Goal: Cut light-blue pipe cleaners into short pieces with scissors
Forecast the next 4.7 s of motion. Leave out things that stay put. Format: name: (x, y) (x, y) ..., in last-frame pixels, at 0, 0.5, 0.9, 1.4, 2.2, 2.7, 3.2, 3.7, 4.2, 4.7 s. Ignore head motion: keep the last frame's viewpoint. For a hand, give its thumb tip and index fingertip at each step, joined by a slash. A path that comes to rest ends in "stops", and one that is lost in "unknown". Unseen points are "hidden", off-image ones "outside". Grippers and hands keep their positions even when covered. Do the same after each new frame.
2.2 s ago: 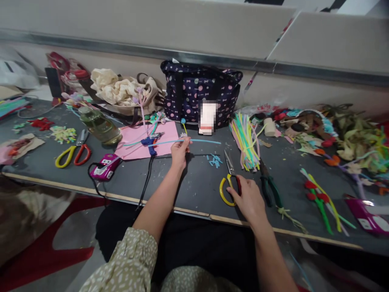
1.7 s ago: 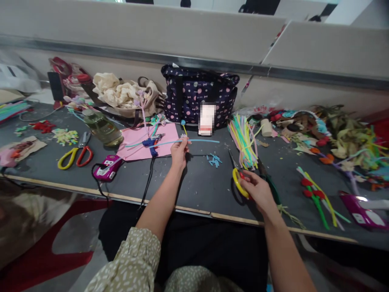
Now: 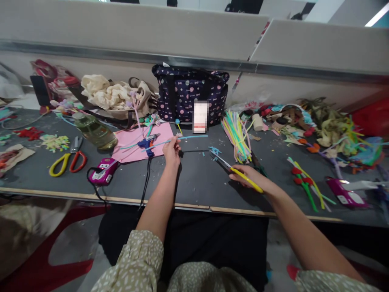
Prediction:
scissors with yellow and red handles: (235, 170) (236, 169) (240, 172) (233, 171) (221, 178) stops
right hand: (226, 178)/(231, 177) (228, 176)/(231, 174) (232, 178)/(235, 177) (224, 176)/(226, 176) (222, 170)/(220, 163) (205, 138)/(206, 129) (204, 136)/(204, 127) (224, 163)/(220, 159) (229, 177)/(225, 168) (212, 135)/(211, 125)

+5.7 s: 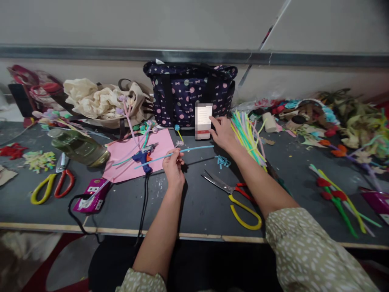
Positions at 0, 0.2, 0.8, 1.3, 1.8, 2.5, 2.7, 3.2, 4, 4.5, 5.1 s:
right hand: (210, 129)/(209, 117) (211, 129)/(209, 117) (215, 126)/(210, 114) (215, 128)/(208, 117) (218, 129)/(212, 118) (216, 134)/(210, 123) (218, 134)/(212, 122) (216, 134)/(209, 123) (218, 138)/(212, 125) (216, 135)/(211, 123) (246, 195)/(237, 182)

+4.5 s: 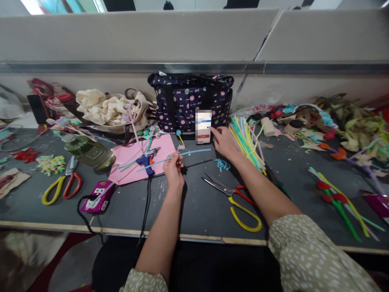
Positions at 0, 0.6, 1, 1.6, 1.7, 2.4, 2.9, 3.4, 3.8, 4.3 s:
scissors with yellow and red handles: (233, 196) (233, 197) (232, 200) (248, 199) (248, 200) (243, 190) (242, 188) (241, 187) (239, 192) (236, 191)
light-blue pipe cleaner: (175, 157) (176, 157) (177, 156) (180, 156) (179, 157) (182, 168) (185, 172) (185, 172) (181, 177) (181, 175)
left hand: (179, 153)/(178, 155) (180, 153)/(178, 154) (181, 154)/(180, 154) (186, 155)/(184, 154) (186, 155)/(184, 155) (193, 163)/(192, 166) (193, 167)/(193, 169) (194, 168)/(193, 170) (193, 168)/(195, 174) (190, 165)/(193, 174)
right hand: (216, 139)/(211, 128) (245, 197)/(236, 184) (243, 211)/(235, 194) (253, 216)/(242, 200) (254, 221)/(240, 202) (240, 195)/(235, 192) (237, 194)/(234, 191) (236, 193)/(236, 193) (233, 196)/(233, 196) (230, 196)/(225, 189)

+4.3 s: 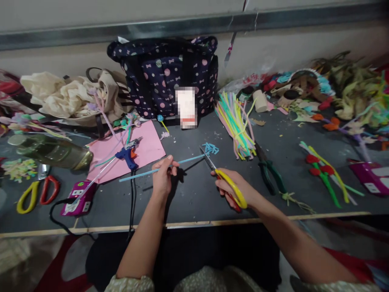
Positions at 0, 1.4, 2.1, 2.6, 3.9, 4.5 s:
left hand: (172, 156)/(177, 165) (157, 153)/(169, 163) (167, 154)/(177, 164) (170, 155)/(180, 164) (170, 154)/(180, 164) (164, 153)/(174, 162)

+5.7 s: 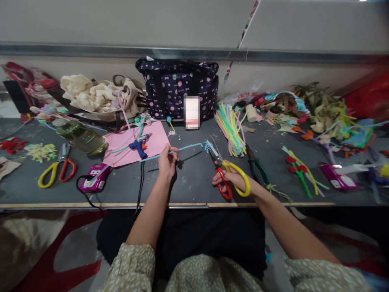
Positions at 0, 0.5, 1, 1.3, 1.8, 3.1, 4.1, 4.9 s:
scissors with yellow and red handles: (224, 167) (219, 169) (218, 168) (217, 168) (216, 168) (214, 169) (219, 170) (215, 170)
left hand: (167, 141)/(176, 151) (171, 141)/(179, 151) (174, 142)/(182, 152) (176, 143)/(183, 153) (176, 143)/(184, 152) (177, 146)/(183, 153) (171, 142)/(178, 151) (177, 144)/(183, 153)
right hand: (219, 177)/(216, 165) (216, 180)/(214, 178) (214, 177)/(215, 178) (213, 177)/(214, 178) (213, 177)/(214, 178) (210, 173)/(206, 168) (214, 178)/(210, 168) (210, 177)/(208, 174)

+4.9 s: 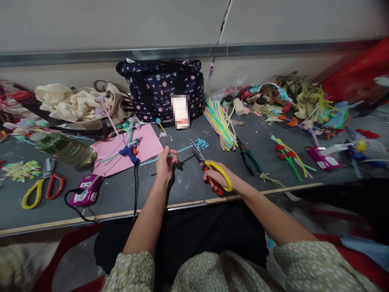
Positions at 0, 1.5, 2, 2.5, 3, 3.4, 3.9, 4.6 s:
scissors with yellow and red handles: (209, 166) (209, 165) (208, 165) (200, 170) (214, 168) (214, 171) stops
light-blue pipe cleaner: (167, 155) (169, 156) (168, 153) (159, 152) stops
left hand: (168, 146)/(175, 153) (175, 147)/(180, 154) (170, 148)/(174, 151) (156, 146)/(161, 149) stops
right hand: (205, 174)/(203, 171) (204, 171)/(201, 168) (203, 169)/(200, 167) (199, 172)/(200, 165) (217, 173)/(213, 159) (218, 176)/(214, 162) (214, 176)/(212, 164) (196, 146)/(195, 147)

